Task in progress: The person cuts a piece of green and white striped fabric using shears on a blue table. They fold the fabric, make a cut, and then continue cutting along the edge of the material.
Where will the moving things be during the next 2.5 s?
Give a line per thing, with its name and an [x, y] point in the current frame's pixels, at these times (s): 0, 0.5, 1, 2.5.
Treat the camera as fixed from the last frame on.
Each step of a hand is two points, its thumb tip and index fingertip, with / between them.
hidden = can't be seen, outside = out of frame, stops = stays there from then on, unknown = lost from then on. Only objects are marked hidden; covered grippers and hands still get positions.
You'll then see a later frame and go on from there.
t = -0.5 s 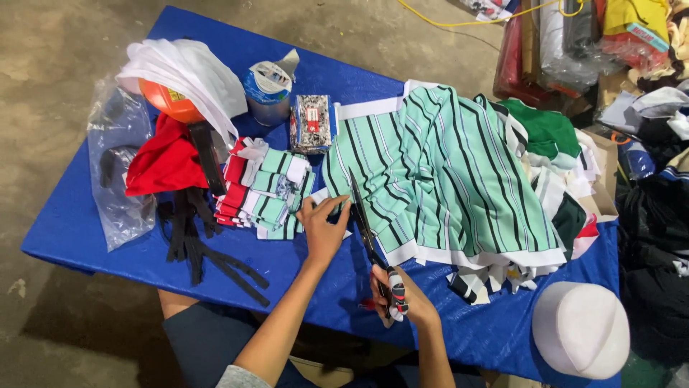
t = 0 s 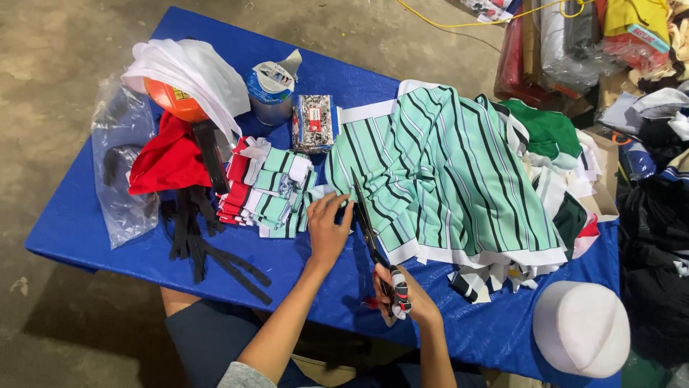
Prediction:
left hand: [352, 206]/[349, 196] [349, 206]/[343, 190] [348, 209]/[338, 190] [348, 210]/[335, 186]

